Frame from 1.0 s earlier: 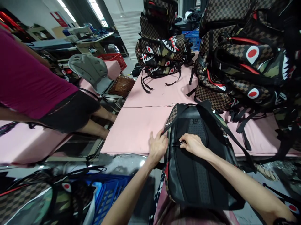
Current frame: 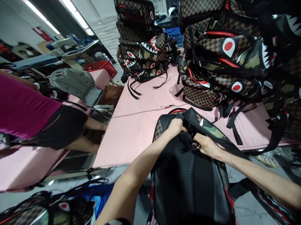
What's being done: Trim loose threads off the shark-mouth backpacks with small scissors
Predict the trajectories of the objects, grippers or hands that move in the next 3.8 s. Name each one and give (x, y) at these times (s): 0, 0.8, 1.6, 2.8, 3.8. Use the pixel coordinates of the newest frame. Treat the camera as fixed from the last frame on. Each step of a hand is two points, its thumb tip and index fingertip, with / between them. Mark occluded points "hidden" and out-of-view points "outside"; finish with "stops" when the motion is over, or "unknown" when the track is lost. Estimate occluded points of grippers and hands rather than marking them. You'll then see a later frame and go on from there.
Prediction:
checkered shark backpack with black padded back: (189, 170) (193, 176) (195, 175) (193, 172) (180, 169)
small black thread scissors: (196, 146) (208, 154) (203, 129) hidden (198, 190)
left hand: (185, 130)/(181, 130) (190, 143)/(191, 139) (185, 139)/(186, 141) (180, 142)/(179, 136) outside/(177, 224)
right hand: (197, 143)/(196, 146) (205, 153)/(198, 152) (201, 133)/(198, 128) (196, 136)/(194, 135) (196, 197)/(193, 194)

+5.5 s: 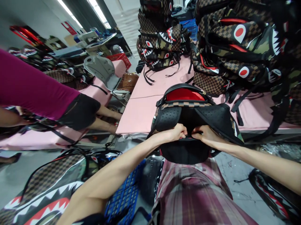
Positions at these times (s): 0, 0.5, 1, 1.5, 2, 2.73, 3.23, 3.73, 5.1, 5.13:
checkered shark backpack with black padded back: (190, 124) (191, 122) (190, 124) (185, 125) (183, 124) (182, 121) (179, 120) (187, 133) (192, 124) (192, 124)
small black thread scissors: (198, 133) hidden hidden hidden hidden hidden (187, 122) (230, 80) (227, 95) (226, 94)
left hand: (184, 136)/(185, 137) (180, 137)/(183, 139) (178, 135)/(182, 136) (175, 138)/(181, 138) (174, 133)/(177, 134) (170, 136)/(173, 135) (167, 126)/(168, 124) (186, 100)/(179, 103) (194, 86)/(196, 85) (195, 85)/(197, 84)
right hand: (193, 135)/(191, 136) (197, 134)/(196, 134) (198, 135)/(198, 134) (191, 135)/(194, 139) (188, 134)/(188, 135) (192, 128)/(190, 129) (190, 122)/(187, 121) (225, 84)/(225, 87) (217, 98)/(216, 94) (217, 97)/(216, 94)

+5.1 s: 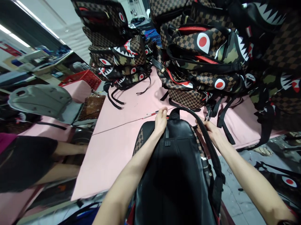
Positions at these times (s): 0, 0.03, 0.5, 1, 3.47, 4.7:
checkered shark backpack with black padded back: (173, 172) (173, 171) (170, 164) (174, 168) (160, 183) (166, 184)
small black thread scissors: (208, 117) (207, 116) (204, 117) (213, 124) (196, 124) (213, 164)
left hand: (166, 111)/(169, 108) (167, 109)/(170, 106) (180, 110)/(182, 106) (191, 110)/(184, 114) (121, 140)/(126, 145) (117, 185)/(117, 187)
right hand: (197, 123)/(195, 116) (197, 122)/(194, 116) (195, 124)/(195, 121) (206, 130)/(211, 136) (183, 127)/(182, 125) (201, 169)/(204, 170)

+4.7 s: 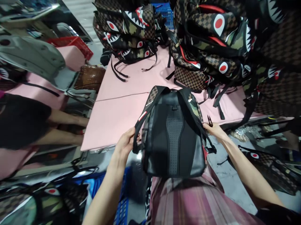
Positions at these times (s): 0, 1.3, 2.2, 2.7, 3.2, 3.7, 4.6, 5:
checkered shark backpack with black padded back: (174, 133) (176, 132) (198, 128) (196, 128) (197, 128) (196, 130) (195, 127) (193, 129)
small black thread scissors: (210, 122) (242, 133) (205, 169) (206, 173) (204, 175) (204, 171) (196, 168) (200, 170)
left hand: (136, 130)/(135, 132) (139, 156)/(139, 149) (203, 156)/(198, 159) (202, 162)/(200, 154) (196, 174)/(199, 171) (192, 170)/(194, 172) (187, 166)/(190, 154) (189, 167)/(190, 156)
right hand: (201, 125)/(202, 128) (231, 128)/(226, 130) (203, 168)/(200, 159) (202, 170)/(200, 173) (202, 175)/(201, 175) (206, 175)/(206, 173) (197, 168)/(194, 162) (200, 167)/(196, 165)

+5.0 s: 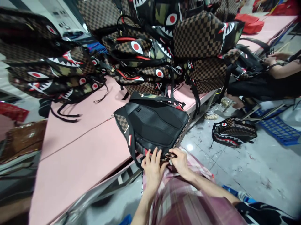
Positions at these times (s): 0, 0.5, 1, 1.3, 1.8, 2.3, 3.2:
small black thread scissors: (171, 156) (180, 145) (188, 134) (193, 131) (189, 132) (191, 131) hidden
left hand: (164, 160)/(161, 150) (160, 162)/(158, 152) (149, 171)/(146, 160) (155, 153)/(153, 150) (179, 142)/(181, 138) (170, 148)/(171, 145) (138, 152)/(139, 147)
right hand: (170, 153)/(167, 154) (184, 132)/(182, 134) (184, 134)/(182, 134) (187, 132)/(187, 134) stops

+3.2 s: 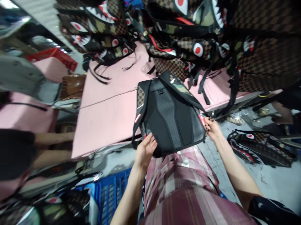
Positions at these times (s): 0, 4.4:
checkered shark backpack with black padded back: (172, 117) (155, 137)
left hand: (153, 137)/(155, 132) (163, 143)/(176, 140)

